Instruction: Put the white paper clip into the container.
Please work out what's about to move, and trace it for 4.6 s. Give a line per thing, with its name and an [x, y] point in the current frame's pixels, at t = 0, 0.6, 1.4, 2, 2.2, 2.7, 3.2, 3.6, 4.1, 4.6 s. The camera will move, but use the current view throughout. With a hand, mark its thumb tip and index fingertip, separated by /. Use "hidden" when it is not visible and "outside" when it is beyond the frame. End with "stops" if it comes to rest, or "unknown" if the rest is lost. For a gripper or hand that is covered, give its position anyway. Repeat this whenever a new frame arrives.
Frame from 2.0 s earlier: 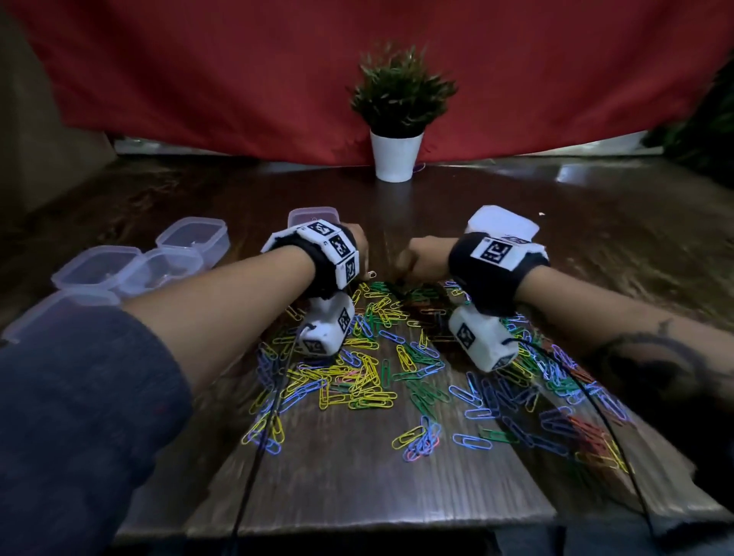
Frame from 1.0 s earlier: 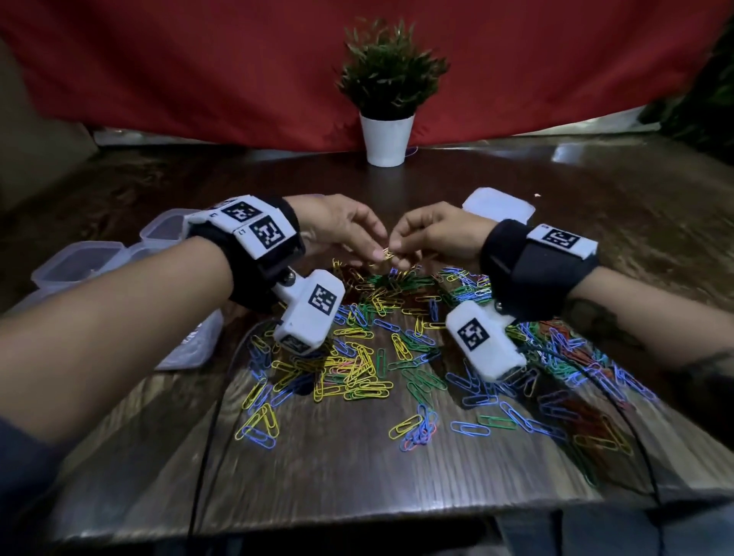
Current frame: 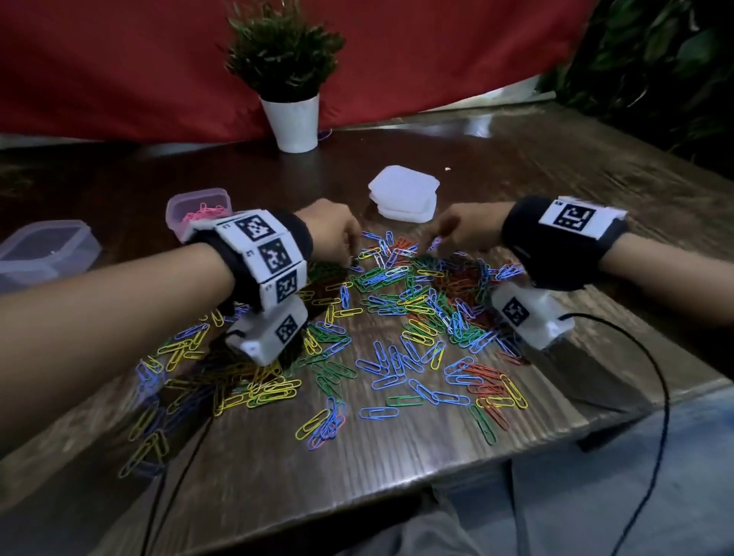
white paper clip: hidden hidden hidden hidden [392, 256] [356, 290] [347, 223] [430, 293] hidden hidden
left hand: [351, 259]/[358, 251] [362, 261]/[374, 260] [370, 264]/[356, 260] [370, 245]/[356, 255] [386, 251]/[380, 255] [354, 283]/[349, 283] [345, 229]/[341, 231] [421, 302]/[423, 314] [428, 394]/[415, 408] [190, 496]/[213, 373]
right hand: [432, 249]/[419, 252] [402, 282]/[410, 269] [432, 230]/[421, 240] [407, 240]/[417, 243] [424, 225]/[428, 233] [367, 253]/[380, 242] [406, 209]/[416, 202] [467, 307]/[463, 293] [417, 349]/[410, 379] [354, 322]/[348, 322]

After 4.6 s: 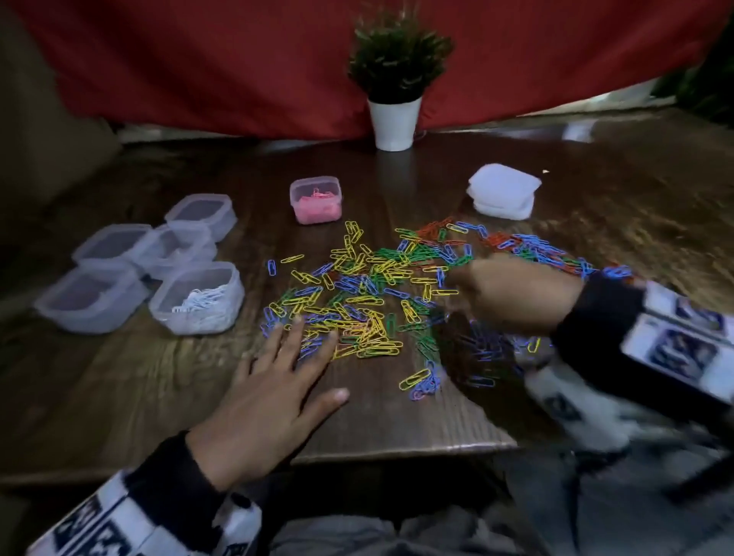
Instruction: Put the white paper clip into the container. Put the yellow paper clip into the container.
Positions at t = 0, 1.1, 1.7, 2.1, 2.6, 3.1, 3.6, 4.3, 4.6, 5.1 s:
clear container of white paper clips: [198, 298] [198, 298] [198, 298] [198, 298] [203, 300] [230, 287] [258, 220] [273, 205] stops
left hand: [335, 400]/[336, 320] [447, 300]/[423, 260] [491, 281]/[481, 228] [259, 287]/[241, 265] [204, 337]/[174, 255] [226, 333]/[211, 257] [215, 352]/[218, 301] [321, 330]/[332, 283] [325, 356]/[337, 315] [391, 345]/[390, 320]
right hand: [458, 297]/[449, 298] [562, 293]/[541, 272] [597, 251]/[554, 226] [321, 233]/[308, 235] [191, 272]/[183, 273] [238, 310]/[229, 263] [255, 240]/[275, 223] [526, 272]/[505, 261] [436, 411]/[424, 391] [440, 375]/[434, 358]

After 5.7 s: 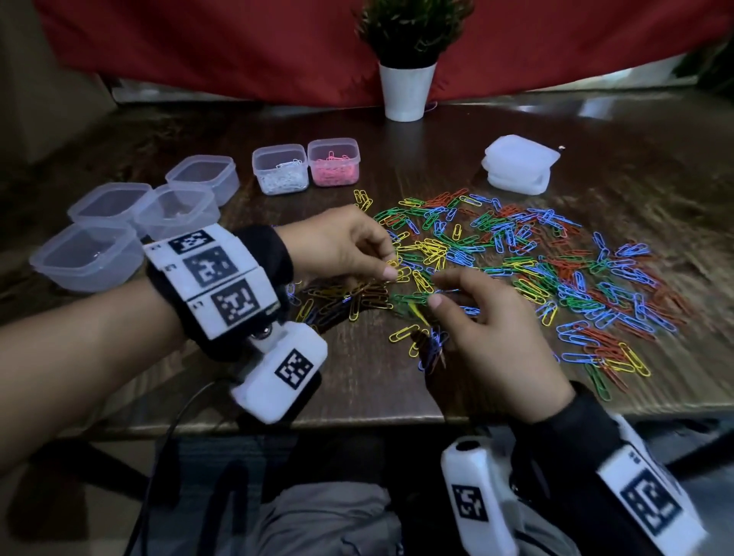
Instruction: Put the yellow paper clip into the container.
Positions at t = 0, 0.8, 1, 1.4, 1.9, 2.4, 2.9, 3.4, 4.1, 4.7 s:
clear container for yellow paper clips: [175, 211] [175, 211] [175, 211] [175, 211] [175, 211] [175, 211] [191, 217] [215, 304] [231, 291] [202, 288]
bunch of yellow paper clips: hidden [426, 269] [427, 281] [436, 273] [443, 280] [447, 280] [319, 313] [269, 307] [212, 300] [189, 295]
left hand: [397, 279]/[390, 275] [417, 258]/[437, 239] [432, 266]/[435, 230] [434, 286]/[427, 275] [428, 297]/[419, 300] [344, 280]/[331, 280] [166, 216]/[165, 227] [218, 349]/[199, 332] [251, 322]/[197, 258] [234, 308]/[149, 254]
right hand: [425, 294]/[420, 273] [430, 234]/[421, 240] [436, 225]/[404, 221] [435, 232]/[413, 216] [436, 245]/[439, 225] [445, 225]/[429, 242] [304, 283]/[297, 295] [258, 233]/[241, 241] [385, 241]/[370, 233] [355, 217]/[358, 207]

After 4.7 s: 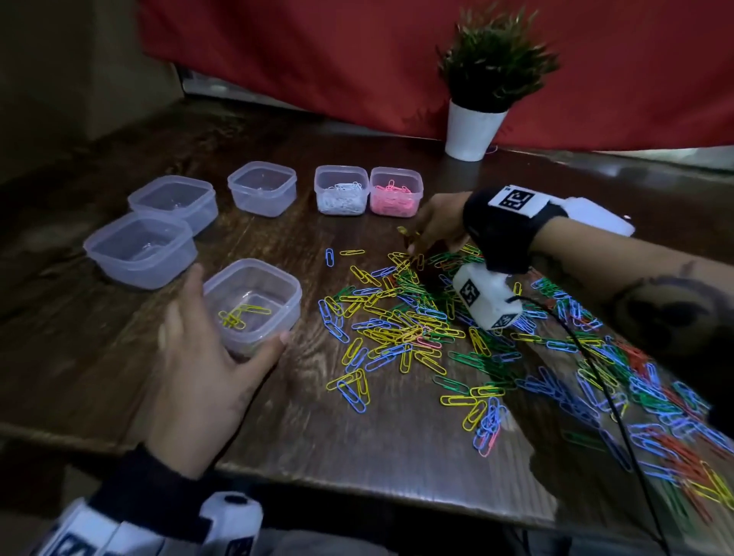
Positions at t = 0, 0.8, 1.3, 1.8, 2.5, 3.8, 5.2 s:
clear container for yellow paper clips: [251, 306] [251, 309] [240, 309] [245, 307] [244, 307] [258, 293] [557, 398]
left hand: [287, 340]/[207, 262] [287, 342]/[205, 262] [287, 339]/[196, 258] [290, 343]/[201, 262] [288, 344]/[198, 261] [295, 339]/[204, 240] [409, 277]/[412, 265]
right hand: [410, 254]/[413, 243] [386, 264]/[385, 258] [286, 245]/[277, 232] [348, 278]/[338, 255] [369, 270]/[358, 247] [304, 347]/[270, 267] [527, 476]/[544, 356]

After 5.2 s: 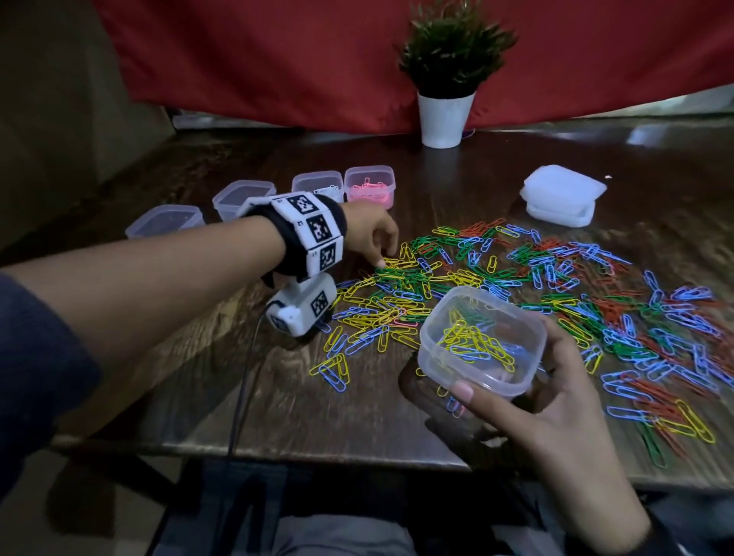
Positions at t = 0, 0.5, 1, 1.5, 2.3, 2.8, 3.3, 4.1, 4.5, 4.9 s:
clear container for yellow paper clips: [482, 344] [465, 330] [460, 308] [481, 317] [491, 310] [490, 308] [492, 311] [494, 316] [496, 318] [542, 361]
small cluster of yellow paper clips: hidden hidden hidden hidden hidden hidden hidden [408, 254] [413, 226] [479, 339]
left hand: [387, 266]/[391, 254] [380, 252]/[379, 246] [385, 264]/[384, 256] [381, 256]/[390, 249] [390, 258]/[380, 255] [400, 261]/[405, 248] [409, 258]/[409, 252] [408, 264]/[407, 262] [406, 237]/[407, 236] [481, 362]/[484, 347]
right hand: [471, 420]/[496, 315] [438, 434]/[491, 319] [441, 412]/[484, 314] [443, 397]/[487, 314] [440, 397]/[489, 309] [444, 404]/[485, 315] [444, 401]/[487, 309] [448, 396]/[492, 310] [450, 395]/[492, 310] [441, 385]/[496, 311]

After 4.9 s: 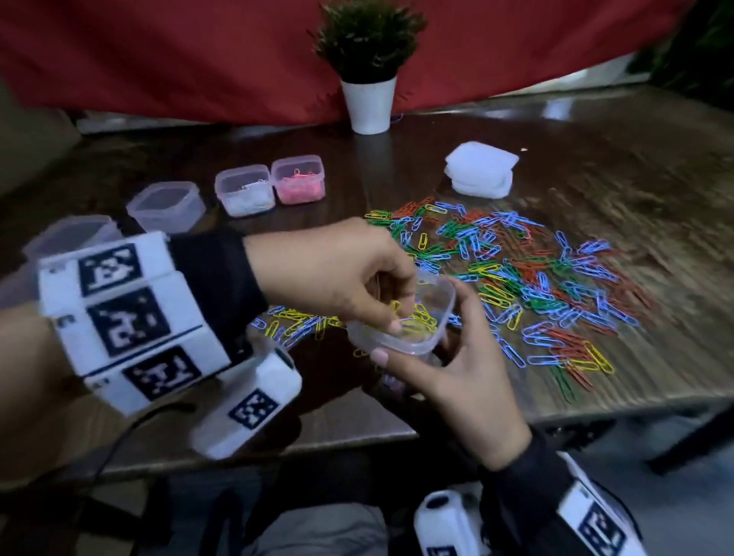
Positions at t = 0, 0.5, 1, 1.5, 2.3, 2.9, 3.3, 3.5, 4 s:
clear container for yellow paper clips: [411, 315] [282, 220] [253, 213] [238, 206] stops
few yellow paper clips: hidden hidden hidden hidden [265, 243] [259, 263] [251, 248] [248, 241] [272, 245]
few yellow paper clips: hidden hidden hidden hidden [341, 238] [353, 234] [345, 239] [341, 241] [298, 211]
left hand: [406, 334]/[407, 318] [316, 256]/[344, 186] [280, 240]/[256, 195] [288, 284]/[283, 270] [285, 235]/[285, 234] [270, 255]/[276, 241] [258, 243]/[267, 243] [257, 235]/[268, 233] [278, 214]/[293, 219]
right hand: [371, 361]/[418, 284] [319, 263]/[340, 196] [390, 240]/[373, 224] [324, 269]/[325, 261] [350, 242]/[344, 237] [361, 235]/[352, 237] [321, 259]/[339, 255] [333, 268]/[330, 248] [303, 233]/[314, 233]

